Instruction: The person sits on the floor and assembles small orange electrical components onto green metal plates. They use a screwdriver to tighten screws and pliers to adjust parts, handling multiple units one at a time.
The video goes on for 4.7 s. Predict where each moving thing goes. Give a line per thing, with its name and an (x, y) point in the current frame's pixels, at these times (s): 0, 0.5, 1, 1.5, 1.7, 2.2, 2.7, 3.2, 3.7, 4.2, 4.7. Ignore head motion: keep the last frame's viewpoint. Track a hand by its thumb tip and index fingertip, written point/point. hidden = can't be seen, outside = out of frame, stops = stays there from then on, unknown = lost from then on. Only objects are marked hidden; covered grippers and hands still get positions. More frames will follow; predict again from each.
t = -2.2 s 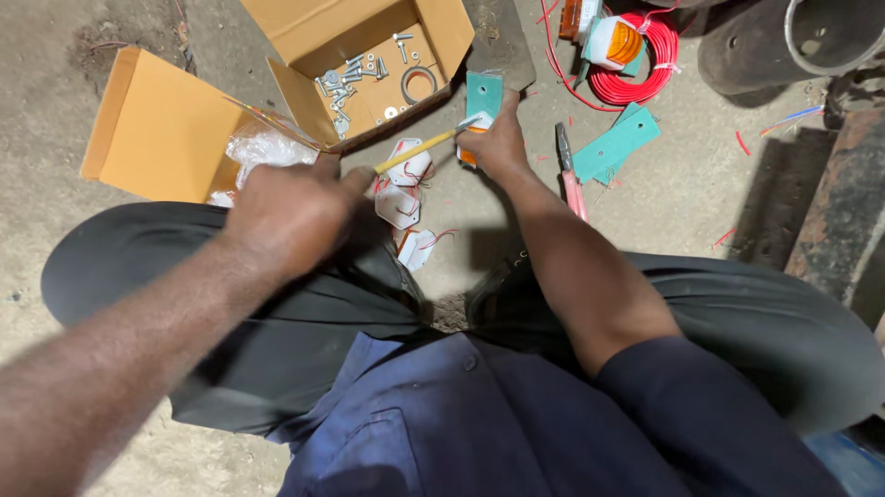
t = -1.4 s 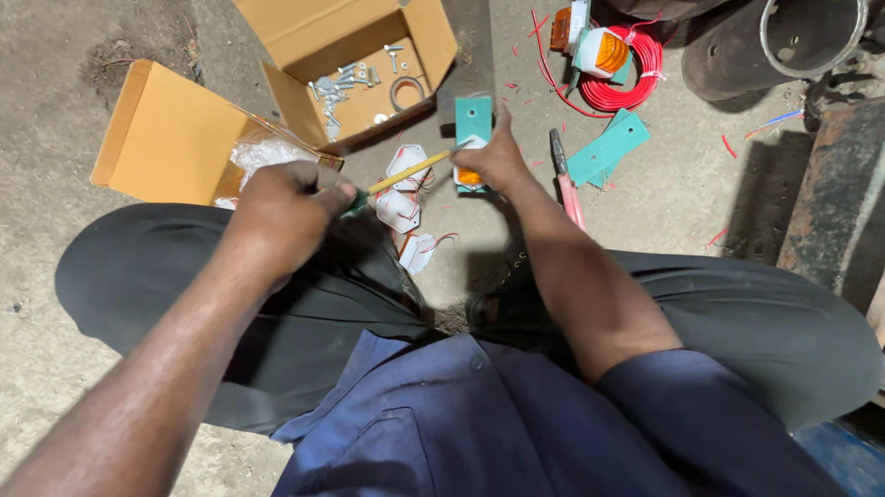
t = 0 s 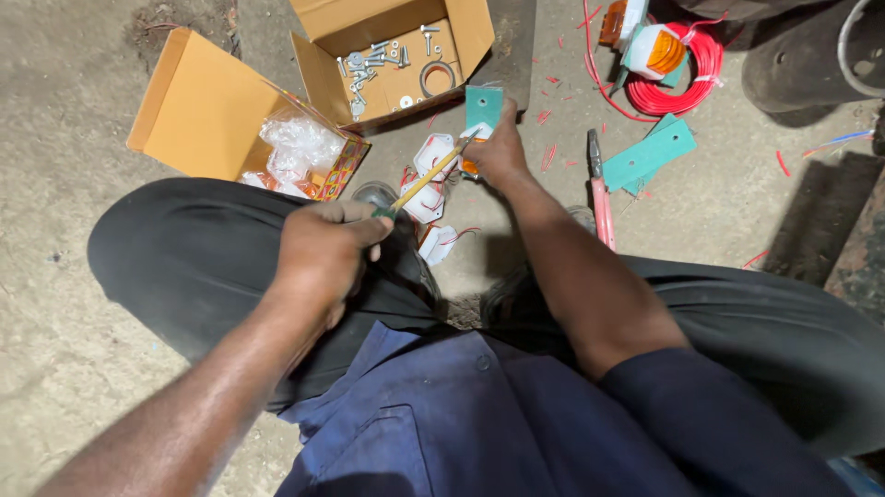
screwdriver with green handle and yellow shaft: (413, 189) (426, 181) (440, 165) (450, 158) (447, 161) (465, 155) (463, 142) (451, 128) (453, 132) (441, 135) (435, 142)
orange lamp on green metal plate: (477, 139) (484, 134) (489, 128) (500, 128) (501, 125) (507, 125) (507, 123) (506, 116) (501, 113) (495, 108) (494, 111)
left hand: (388, 227)/(388, 223) (400, 218)/(396, 207) (421, 197)/(415, 179) (410, 207)/(423, 179) (408, 191)/(405, 166) (429, 180)/(426, 151) (414, 191)/(427, 166) (403, 177)/(420, 154) (409, 170)/(423, 145) (407, 163)/(405, 140) (407, 160)/(399, 162)
right hand: (458, 140)/(494, 94) (465, 135)/(503, 91) (474, 135)/(505, 87) (488, 130)/(517, 84) (485, 127)/(517, 85) (492, 126)/(527, 84) (493, 124)/(531, 81) (495, 118)/(531, 73) (491, 114)/(528, 67) (482, 110)/(520, 65) (481, 114)/(515, 70)

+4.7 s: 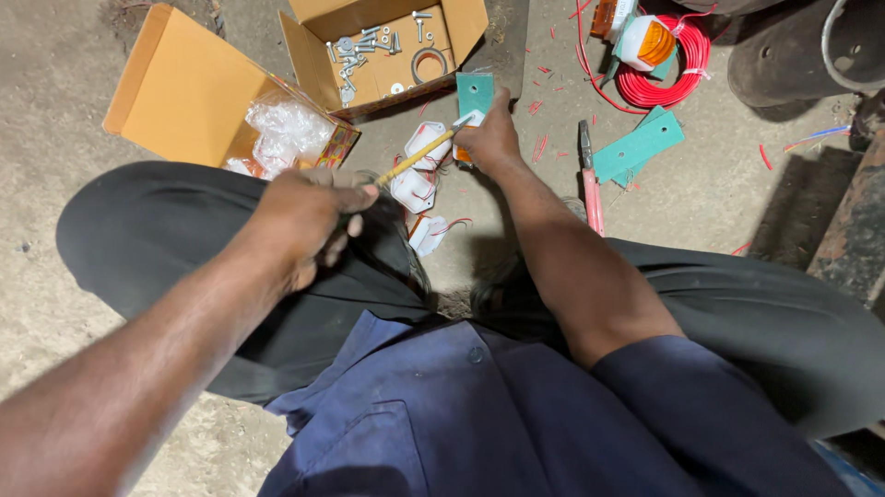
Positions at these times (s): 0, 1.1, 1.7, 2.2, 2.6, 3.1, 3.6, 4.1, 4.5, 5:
screwdriver with green handle and yellow shaft: (398, 168) (405, 161) (404, 150) (414, 144) (422, 131) outside (496, 53) (564, 79) (549, 77) (558, 109)
orange lamp on green metal plate: (469, 128) (471, 125) (472, 117) (478, 106) (487, 93) (554, 22) (555, 27) outside (496, 51) (587, 20)
left hand: (367, 187)/(361, 187) (376, 189)/(365, 179) (369, 173)/(360, 161) (390, 164)/(376, 164) (381, 176)/(379, 145) (498, 69)/(493, 21) (547, 72)/(499, 33) outside outside (522, 48)/(534, 36)
right hand: (455, 131)/(491, 87) (455, 126)/(492, 85) (455, 120)/(491, 79) (458, 109)/(496, 63) (470, 89)/(509, 46) outside outside (576, 36)/(559, 41) (526, 70)/(518, 83) (569, 71)/(548, 87)

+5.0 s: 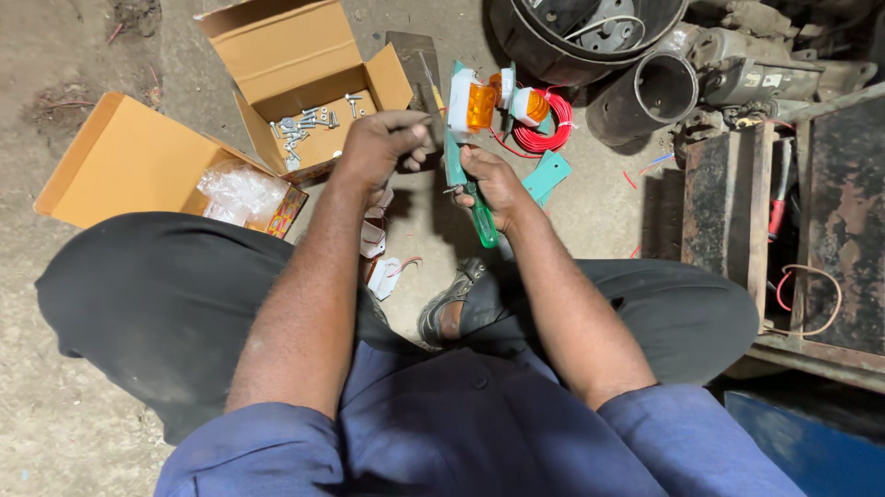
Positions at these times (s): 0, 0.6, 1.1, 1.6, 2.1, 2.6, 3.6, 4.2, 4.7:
screwdriver with green handle and yellow shaft: (460, 173) (471, 205) (467, 219) (452, 177) (498, 232) (474, 242) (472, 245) (476, 245) (482, 255)
orange lamp on green metal plate: (467, 108) (461, 125) (439, 130) (401, 134) (400, 169) (399, 175) (399, 177) stops
left hand: (423, 130)/(431, 121) (439, 118)/(438, 98) (422, 140)/(423, 104) (428, 155)/(388, 113) (427, 189)/(394, 152) (424, 186)/(391, 160) (416, 186)/(393, 163) (410, 190)/(399, 166) (420, 193)/(399, 170)
right hand: (463, 144)/(449, 157) (455, 157)/(442, 165) (443, 161)/(433, 169) (444, 205)/(455, 159) (513, 287)/(518, 257) (503, 294)/(508, 266) (501, 298)/(505, 271) (510, 302)/(514, 273) (512, 297)/(528, 294)

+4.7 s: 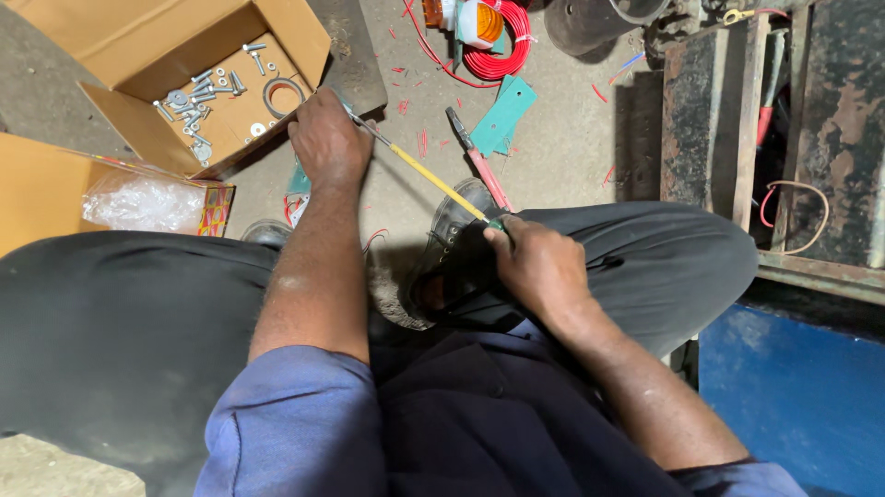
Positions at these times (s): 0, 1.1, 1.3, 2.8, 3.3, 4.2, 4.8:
screwdriver with green handle and yellow shaft: (451, 193) (448, 185) (446, 187) (445, 187) (449, 185) (449, 172) (441, 177)
left hand: (365, 128)/(334, 105) (355, 132)/(328, 105) (354, 131)/(329, 103) (348, 130)/(325, 104) (347, 134)/(325, 106) (343, 130)/(320, 103) (343, 129)/(317, 101)
right hand: (491, 235)/(506, 227) (495, 221)/(508, 227) (492, 217)/(499, 231) (489, 224)/(495, 225) (502, 214)/(488, 202) (499, 213)/(493, 191) (496, 224)/(486, 188)

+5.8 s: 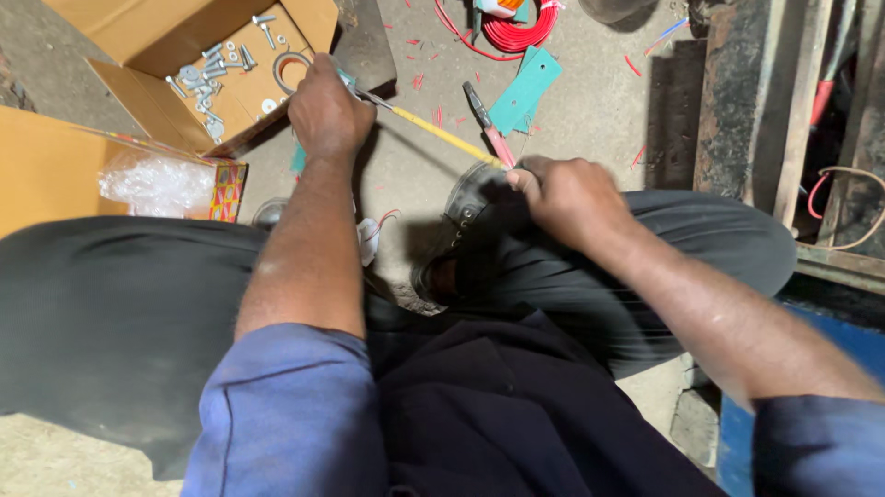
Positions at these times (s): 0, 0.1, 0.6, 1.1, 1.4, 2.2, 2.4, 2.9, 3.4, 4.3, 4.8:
left hand: (356, 100)/(335, 76) (359, 98)/(338, 75) (354, 94)/(336, 73) (358, 100)/(338, 77) (361, 101)/(341, 79) (364, 99)/(348, 78) (364, 97)/(350, 73) (370, 94)/(349, 73) stops
right hand: (520, 182)/(531, 174) (516, 180)/(508, 202) (511, 180)/(504, 189) (514, 184)/(516, 176) (519, 178)/(513, 189) (518, 191)/(541, 202) (518, 180)/(520, 217) (517, 185)/(519, 222) (525, 172)/(522, 213) (529, 183)/(524, 154) (523, 181)/(513, 160)

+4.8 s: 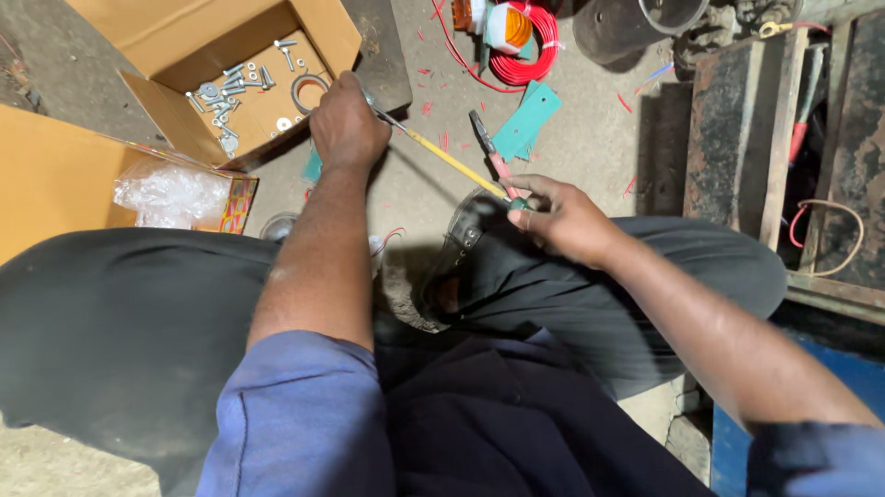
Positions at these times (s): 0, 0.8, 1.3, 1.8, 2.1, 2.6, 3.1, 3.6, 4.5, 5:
right hand: (520, 206)/(510, 186) (505, 207)/(501, 185) (528, 206)/(516, 176) (519, 211)/(514, 188) (507, 212)/(499, 194) (510, 206)/(504, 177) (515, 209)/(508, 179) (497, 202)/(486, 194) (498, 212)/(491, 196) (507, 217)/(493, 190)

